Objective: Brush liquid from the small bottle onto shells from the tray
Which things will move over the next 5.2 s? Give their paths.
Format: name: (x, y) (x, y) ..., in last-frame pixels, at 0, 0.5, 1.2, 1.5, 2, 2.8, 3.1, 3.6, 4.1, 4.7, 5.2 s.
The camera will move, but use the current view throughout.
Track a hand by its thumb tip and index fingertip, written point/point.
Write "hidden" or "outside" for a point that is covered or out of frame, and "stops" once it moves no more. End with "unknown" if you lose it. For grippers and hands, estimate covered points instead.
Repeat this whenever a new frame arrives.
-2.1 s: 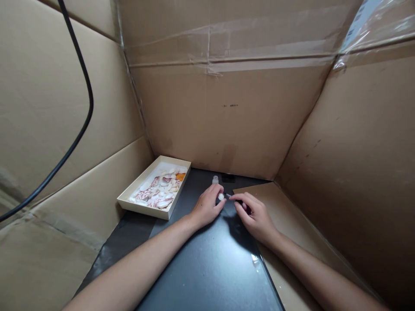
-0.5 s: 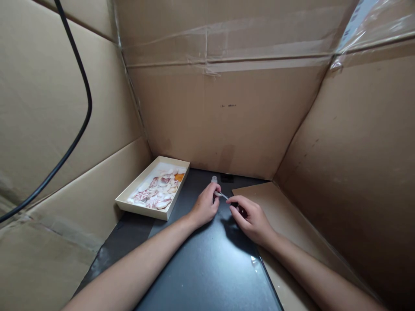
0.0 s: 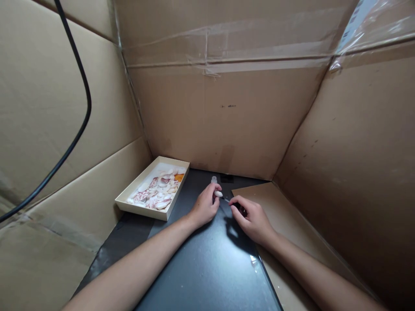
right hand: (232, 208)/(228, 207) (232, 207)/(228, 204) (233, 207)/(230, 206) (232, 209)/(228, 209) (234, 206)/(230, 205) (232, 209)/(224, 205) (235, 205)/(226, 199) (234, 206)/(224, 201) stops

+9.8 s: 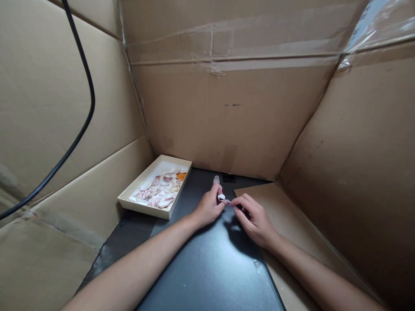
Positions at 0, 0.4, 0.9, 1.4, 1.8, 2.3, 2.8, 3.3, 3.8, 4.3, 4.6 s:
right hand: (237, 207)/(231, 207) (240, 203)/(235, 203) (238, 203)/(236, 205) (237, 205)/(235, 209) (237, 204)/(233, 206) (236, 206)/(233, 205) (235, 206)/(232, 206) (236, 206)/(230, 198) (236, 205)/(239, 200) stops

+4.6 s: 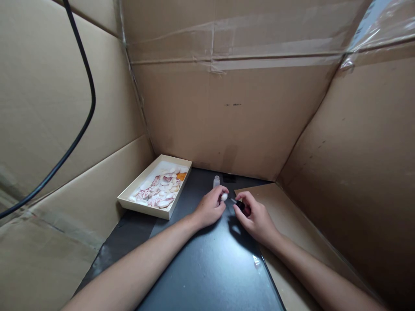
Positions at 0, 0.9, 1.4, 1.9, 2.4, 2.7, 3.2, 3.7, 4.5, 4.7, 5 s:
right hand: (236, 207)/(237, 202) (236, 207)/(237, 203) (235, 207)/(235, 202) (235, 208)/(235, 204) (234, 209)/(233, 204) (234, 210)/(232, 204) (235, 208)/(235, 203) (235, 207)/(233, 205) stops

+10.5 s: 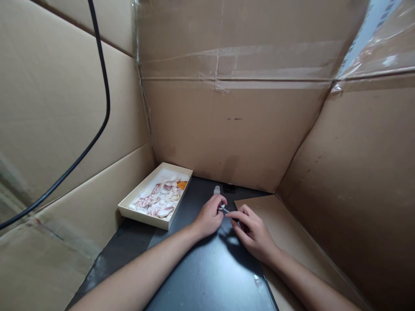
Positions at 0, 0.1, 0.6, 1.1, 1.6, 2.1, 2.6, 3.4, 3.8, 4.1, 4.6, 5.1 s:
black bottle cap with brush: (236, 219) (238, 217) (235, 215) (238, 213) (239, 213) (236, 212) (238, 213) (238, 214) (236, 213) (236, 213) (238, 212) (240, 210)
right hand: (235, 221)/(227, 217) (236, 220)/(228, 217) (233, 216)/(225, 216) (235, 214)/(235, 207) (235, 215)/(239, 212) stops

